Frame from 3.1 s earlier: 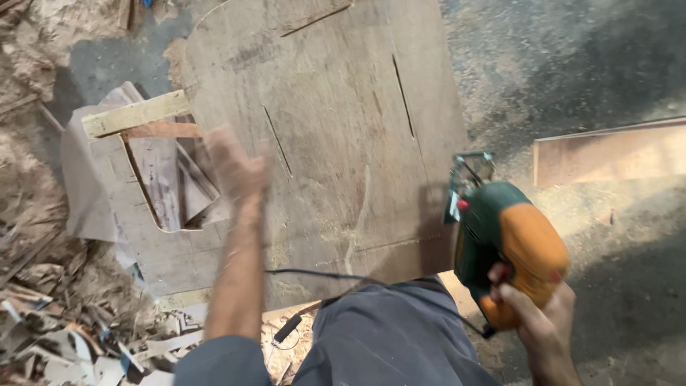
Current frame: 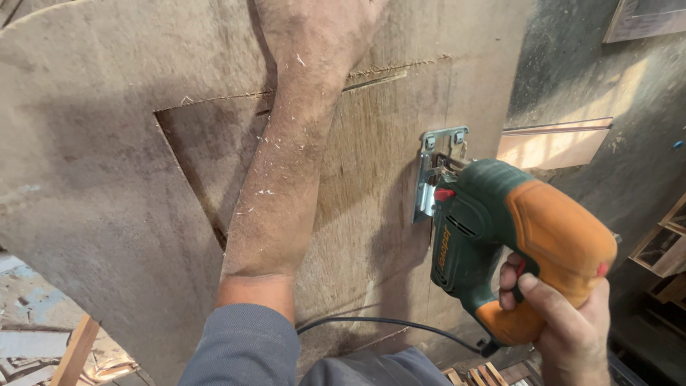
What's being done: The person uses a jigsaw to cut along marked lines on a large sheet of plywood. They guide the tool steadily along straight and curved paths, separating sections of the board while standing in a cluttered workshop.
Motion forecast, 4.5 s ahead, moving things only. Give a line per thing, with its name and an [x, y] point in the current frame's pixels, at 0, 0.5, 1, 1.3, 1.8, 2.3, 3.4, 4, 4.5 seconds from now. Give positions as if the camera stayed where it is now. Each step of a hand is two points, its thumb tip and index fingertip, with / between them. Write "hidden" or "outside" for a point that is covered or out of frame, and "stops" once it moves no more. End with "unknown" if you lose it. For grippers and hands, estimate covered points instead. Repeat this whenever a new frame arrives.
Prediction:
green and orange jigsaw: [509, 236] [511, 232] [510, 230] [513, 224] [515, 218] [518, 212] [523, 207] [531, 196] [533, 188]
black power cord: [381, 320] [380, 320] [379, 320] [381, 319] [384, 323] [387, 326] [394, 331] [401, 336] [400, 335]
right hand: [531, 281]/[525, 242] [534, 275]/[523, 241] [533, 270]/[520, 242] [534, 263]/[521, 240] [539, 259]/[526, 230] [541, 256]/[530, 218] [547, 259]/[539, 222] [560, 243]/[548, 202] [562, 236]/[553, 194]

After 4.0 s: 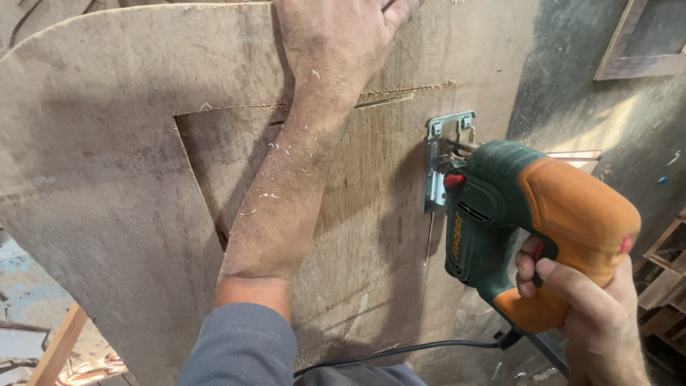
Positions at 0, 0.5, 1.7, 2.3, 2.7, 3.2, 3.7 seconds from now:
green and orange jigsaw: [523, 219] [525, 212] [535, 195] [540, 187] [543, 181] [546, 175] [545, 170]
black power cord: [391, 351] [391, 350] [397, 348] [398, 346] [399, 341] [399, 334] [399, 331]
left hand: [388, 1]/outside outside outside outside outside outside outside/[360, 10]
right hand: [549, 266]/[539, 226] [551, 260]/[543, 218] [568, 240]/[561, 202] [574, 230]/[568, 193] [580, 225]/[575, 187] [580, 219]/[568, 194] [582, 209]/[568, 186]

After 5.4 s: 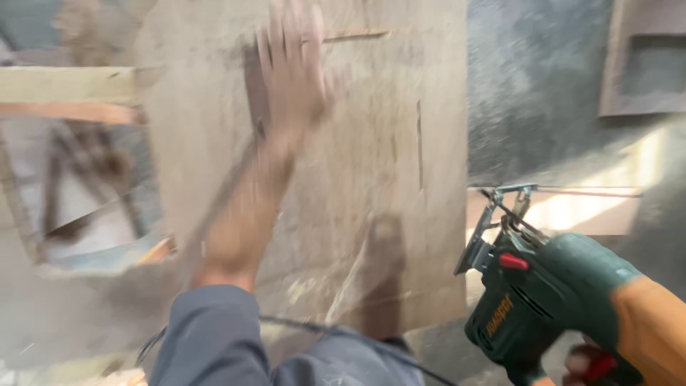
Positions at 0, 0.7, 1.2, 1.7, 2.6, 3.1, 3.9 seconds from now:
green and orange jigsaw: [568, 295] [593, 182] [603, 89] outside outside outside outside
black power cord: [327, 330] [343, 301] [502, 238] [456, 198] [345, 99] [358, 97] [354, 96]
left hand: [346, 63]/[316, 9] [186, 380]/outside [406, 351]/[403, 357] unknown
right hand: [576, 349]/[577, 301] [685, 249]/[642, 208] outside outside outside outside outside

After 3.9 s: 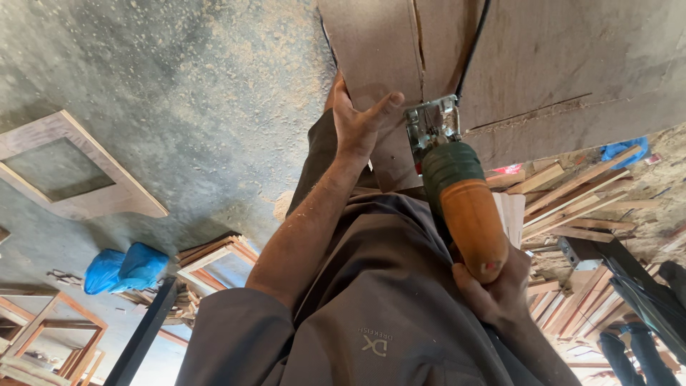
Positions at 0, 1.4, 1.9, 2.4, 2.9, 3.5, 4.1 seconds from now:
green and orange jigsaw: [461, 193] [472, 157] [473, 167] [476, 177] [483, 176] stops
black power cord: [474, 45] outside [506, 9] [518, 16] [521, 20] [527, 12] [525, 10]
left hand: [399, 97]/[364, 70] [433, 94]/[381, 70] [428, 102]/[376, 84] [423, 103]/[380, 92] [423, 102]/[385, 97] [422, 102]/[384, 96] [417, 104]/[382, 94]
right hand: [457, 265]/[461, 243] [465, 217]/[467, 197] [464, 224]/[467, 214] [470, 244]/[469, 232] [476, 247]/[474, 234] [479, 246]/[477, 230] [476, 243]/[474, 225]

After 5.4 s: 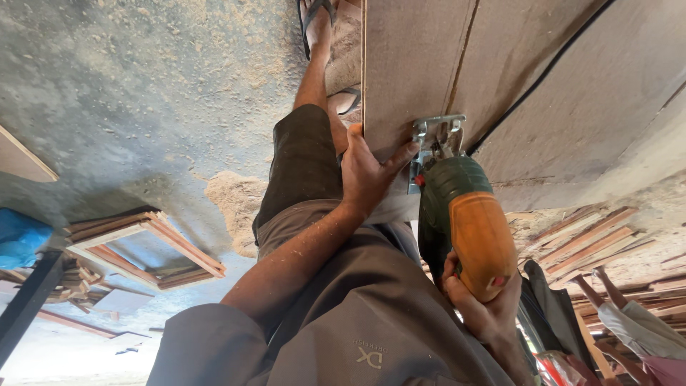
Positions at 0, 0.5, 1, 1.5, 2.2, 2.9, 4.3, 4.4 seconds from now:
green and orange jigsaw: [464, 210] [467, 210] [472, 207] [469, 208] [466, 205] [463, 202] [466, 195] [466, 194]
black power cord: [542, 75] [547, 72] [556, 68] [596, 116] [597, 121] [593, 115] [598, 103] [598, 101]
left hand: [414, 148]/[375, 129] [387, 110]/[383, 119] [392, 114]/[383, 123] [391, 118]/[381, 123] [389, 121]/[377, 129] [387, 123]/[373, 132] stops
right hand: [449, 278]/[450, 265] [452, 280]/[453, 263] [458, 276]/[457, 261] [456, 275]/[455, 255] [451, 274]/[450, 256] [448, 270]/[448, 255] [449, 266]/[448, 249] [449, 265]/[447, 249]

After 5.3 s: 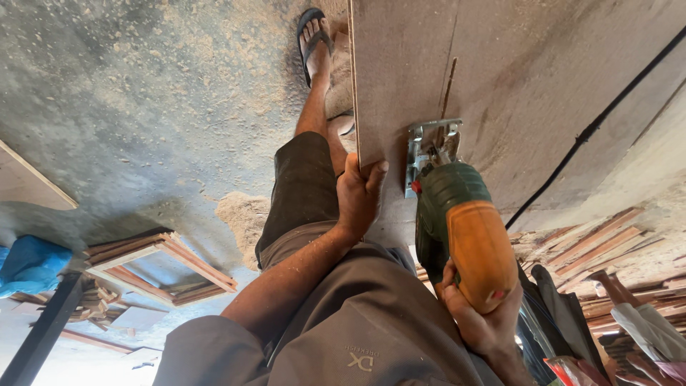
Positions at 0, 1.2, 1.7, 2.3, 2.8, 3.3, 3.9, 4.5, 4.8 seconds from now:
green and orange jigsaw: [464, 218] [467, 209] [468, 214] [469, 210] [471, 207] [472, 204] [475, 201] [480, 194] [483, 191]
black power cord: [587, 132] [595, 124] [601, 126] [597, 118] [601, 114] [603, 111] [609, 103] [617, 93] [618, 90]
left hand: [385, 163]/[372, 166] [380, 85]/[377, 95] [390, 93]/[374, 104] [387, 96]/[373, 107] [388, 96]/[376, 108] [387, 99]/[378, 107] [388, 100]/[378, 108] stops
right hand: [451, 287]/[450, 270] [453, 280]/[454, 256] [455, 284]/[455, 265] [455, 283]/[453, 268] [457, 279]/[453, 265] [458, 277]/[455, 261] [460, 276]/[458, 256] [465, 272]/[462, 253] [467, 271]/[465, 251]

